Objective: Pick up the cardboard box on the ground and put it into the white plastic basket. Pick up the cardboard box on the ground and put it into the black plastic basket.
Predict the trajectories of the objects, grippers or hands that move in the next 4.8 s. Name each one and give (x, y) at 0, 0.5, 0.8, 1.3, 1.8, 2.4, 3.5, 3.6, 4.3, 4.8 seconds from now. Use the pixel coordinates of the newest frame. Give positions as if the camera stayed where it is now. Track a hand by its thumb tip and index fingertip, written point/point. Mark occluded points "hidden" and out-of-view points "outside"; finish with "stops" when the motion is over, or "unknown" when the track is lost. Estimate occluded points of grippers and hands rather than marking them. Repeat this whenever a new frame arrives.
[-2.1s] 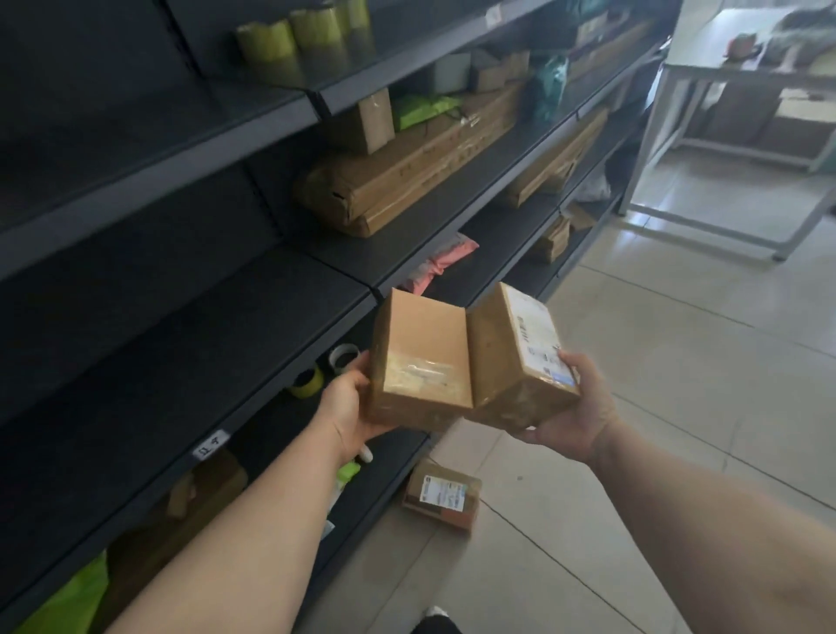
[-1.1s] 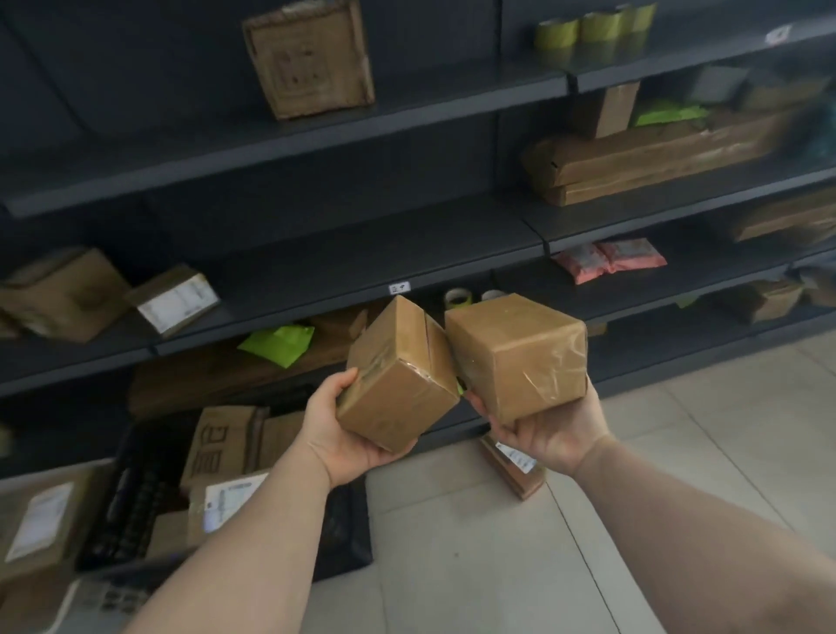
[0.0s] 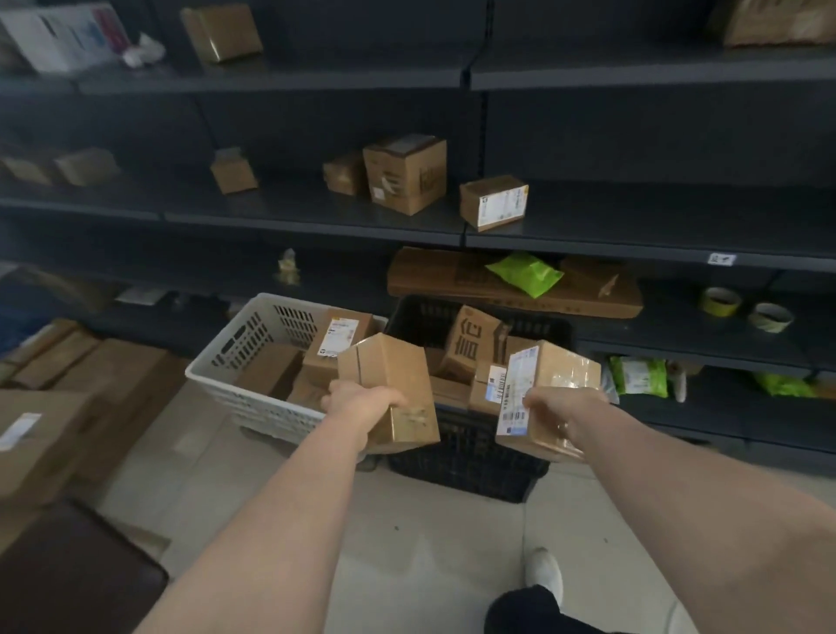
small taped cardboard box with yellow-marked label: (391, 390) (447, 327) (478, 307) (509, 328) (506, 321) stops
brown cardboard box with blue-marked label: (592, 349) (559, 345) (546, 332) (552, 337) stops
orange and brown cardboard box: (714, 479) (714, 479) (714, 479) (714, 479) (714, 479) (714, 479) (708, 493) (712, 502) (834, 463) outside
left hand: (407, 400)/(355, 388) (471, 321)/(423, 316) (503, 299)/(455, 287) (518, 312)/(513, 312) (619, 341)/(610, 337) (815, 425)/(810, 423) (689, 463)/(670, 459) (693, 467)/(675, 469) (774, 422)/(789, 427) outside

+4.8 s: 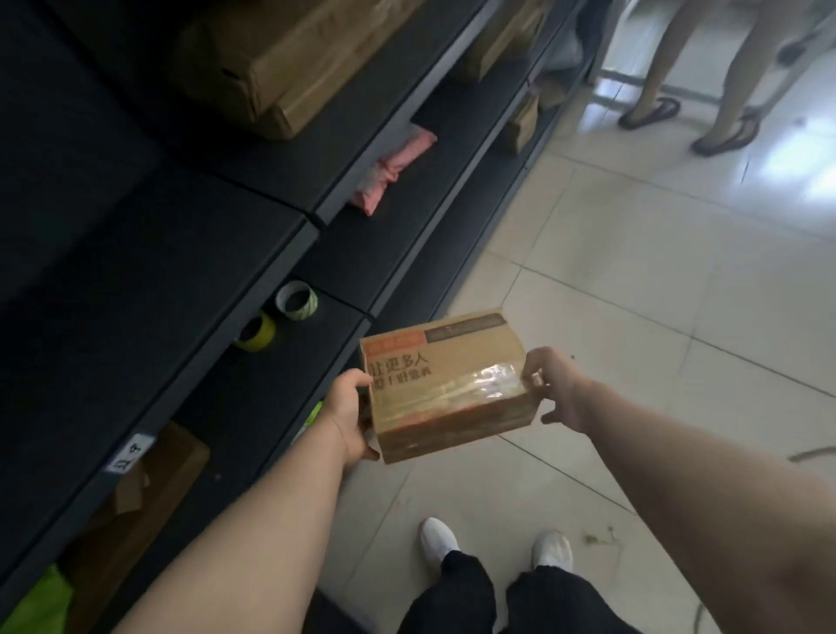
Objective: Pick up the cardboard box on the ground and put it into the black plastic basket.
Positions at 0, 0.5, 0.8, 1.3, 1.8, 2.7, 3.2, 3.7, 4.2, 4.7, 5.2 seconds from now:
orange and brown cardboard box: (448, 384) (439, 427) (424, 599) outside hidden outside outside outside outside outside outside
left hand: (381, 381)/(400, 387) (346, 478)/(354, 472) outside unknown
right hand: (518, 377)/(516, 371) (515, 373)/(525, 339) (566, 560)/(510, 472) outside unknown

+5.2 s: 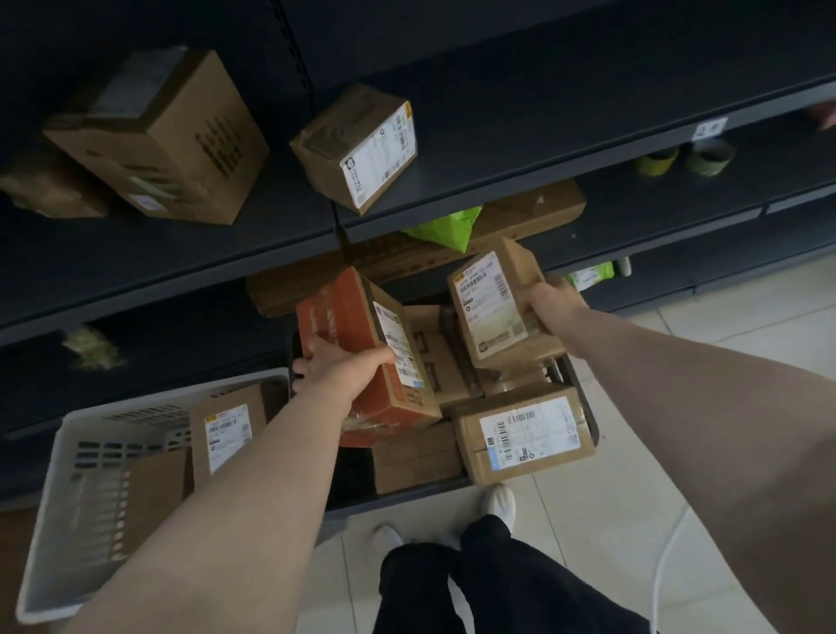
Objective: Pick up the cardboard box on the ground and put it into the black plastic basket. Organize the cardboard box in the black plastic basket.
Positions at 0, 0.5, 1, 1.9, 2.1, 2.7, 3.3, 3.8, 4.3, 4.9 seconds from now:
small taped cardboard box with yellow-marked label: (503, 303) (512, 317) (521, 315) stops
orange and brown cardboard box: (367, 356) (366, 367) (305, 395) (281, 360) (315, 369) (312, 382) (301, 374) (273, 375) (183, 421) (208, 575)
cardboard box with large Chinese characters: (438, 350) (438, 350) (418, 362) (418, 359) (435, 358) (416, 361) (404, 364) (397, 358) (398, 367) (437, 519)
left hand: (400, 352)/(320, 335) (402, 365)/(317, 347) (333, 394)/(258, 369) (295, 375)/(241, 341) (343, 386)/(275, 342) (346, 399)/(269, 370) (333, 388)/(257, 361) (303, 389)/(225, 373) (223, 442)/(117, 400) (255, 605)/(152, 515)
right hand: (514, 299)/(535, 281) (543, 305)/(559, 278) (423, 355)/(412, 360) (397, 378)/(404, 375) (431, 380)/(440, 376) (382, 388)/(441, 349) (389, 373)/(419, 361) (399, 352)/(412, 360) (395, 389)/(412, 408) (436, 602)/(447, 603)

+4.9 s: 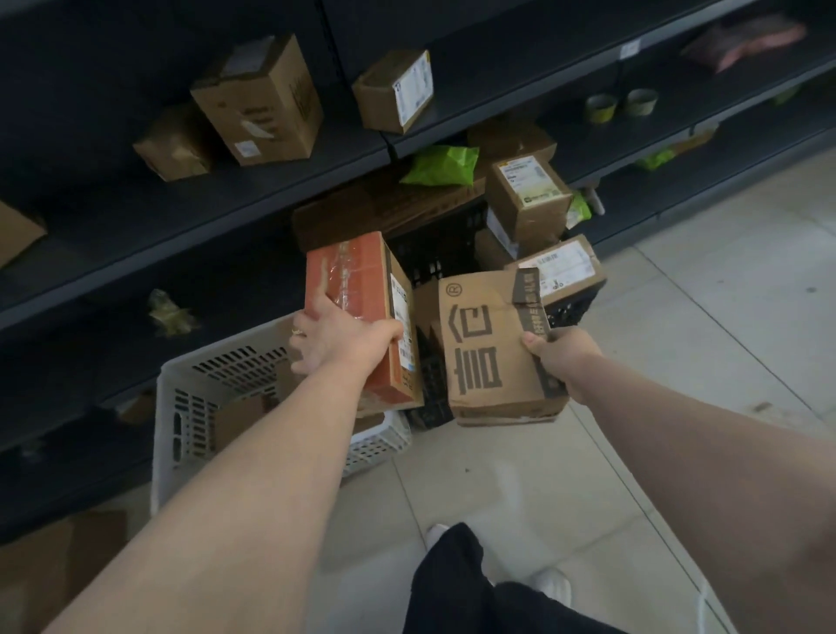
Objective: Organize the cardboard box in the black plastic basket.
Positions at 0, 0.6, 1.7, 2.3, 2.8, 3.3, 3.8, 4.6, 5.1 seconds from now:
orange and brown cardboard box: (363, 319) (364, 302) (389, 240) (406, 233) (386, 262) (382, 256) (380, 243) (334, 243) (204, 307)
cardboard box with large Chinese characters: (499, 345) (510, 305) (508, 137) (518, 189) (468, 155) (479, 175) (473, 190) (423, 244) (317, 281)
left hand: (402, 325)/(318, 288) (409, 302)/(329, 269) (418, 221)/(350, 219) (441, 214)/(370, 210) (413, 250)/(351, 246) (416, 256)/(350, 240) (409, 237)/(342, 235) (364, 243)/(298, 229) (246, 298)/(168, 307)
right hand: (519, 333)/(526, 347) (537, 291)/(545, 307) (538, 122)/(549, 147) (544, 159)/(544, 167) (496, 151)/(502, 161) (504, 167)/(509, 178) (496, 178)/(504, 191) (440, 228)/(447, 239) (333, 258)/(341, 269)

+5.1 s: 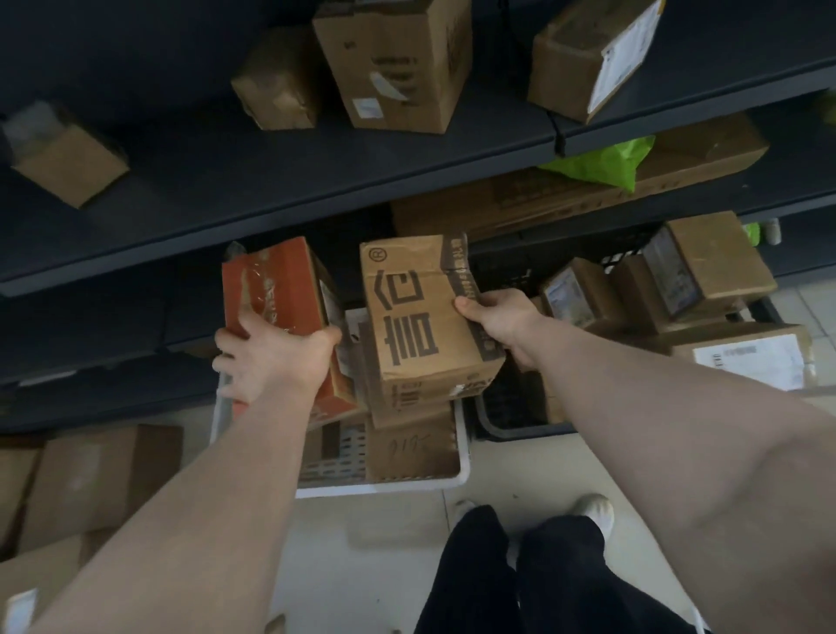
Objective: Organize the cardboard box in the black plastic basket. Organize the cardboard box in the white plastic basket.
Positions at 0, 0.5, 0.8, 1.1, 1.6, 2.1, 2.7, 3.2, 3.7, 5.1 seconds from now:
small taped cardboard box with yellow-marked label: (580, 295) (580, 295) (580, 295) (580, 295) (580, 295) (580, 295) (580, 295) (580, 295) (615, 269) (581, 293)
orange and brown cardboard box: (287, 329) (260, 296) (332, 283) (364, 294) (374, 299) (397, 264) (612, 266) (706, 202) (688, 242) (710, 243)
cardboard box with large Chinese characters: (427, 320) (407, 341) (417, 343) stops
flat plain cardboard box: (559, 332) (559, 332) (559, 332) (559, 332) (559, 332) (559, 332) (559, 332) (559, 332) (559, 332) (534, 317)
left hand: (338, 328)/(247, 319) (292, 303)/(186, 297) (379, 284)/(261, 268) (443, 287)/(323, 275) (458, 288)/(324, 265) (477, 251)/(343, 227) (596, 232)/(584, 238) (732, 149)/(722, 196) (682, 254)/(674, 264) (522, 320)/(496, 311)
right hand: (455, 296)/(458, 305) (437, 311)/(453, 315) (464, 310)/(456, 316) (482, 314)/(474, 310) (451, 299)/(450, 299) (471, 263)/(471, 282) (692, 231)/(657, 251) (793, 153)/(826, 143) (740, 215)/(775, 150) (574, 304)/(561, 286)

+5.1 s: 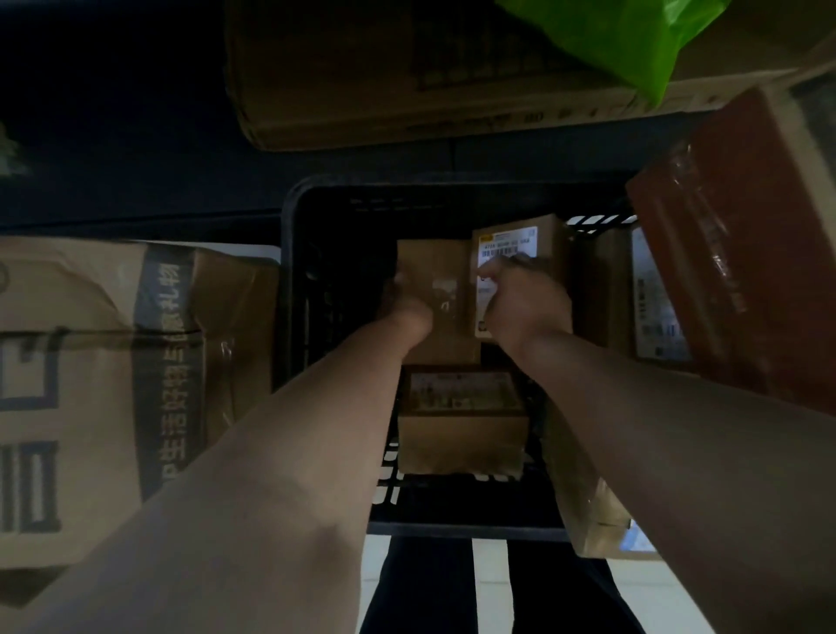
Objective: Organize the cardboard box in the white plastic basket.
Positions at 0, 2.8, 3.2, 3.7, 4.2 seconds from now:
small taped cardboard box with yellow-marked label: (517, 275) (466, 306) (466, 306) (466, 306) hidden
orange and brown cardboard box: (751, 242) (751, 242) (751, 242) (751, 242) (692, 225)
flat plain cardboard box: (438, 298) (396, 301) stops
small brown cardboard box with taped seam: (461, 422) (415, 405) (426, 406) (426, 406) hidden
left hand: (422, 296)/(393, 269) (382, 376)/(380, 373) (406, 358)/(411, 344) (577, 241)/(555, 263) outside/(730, 258)
right hand: (496, 297)/(488, 260) (439, 376)/(429, 374) (484, 352)/(479, 342) outside/(798, 14) outside

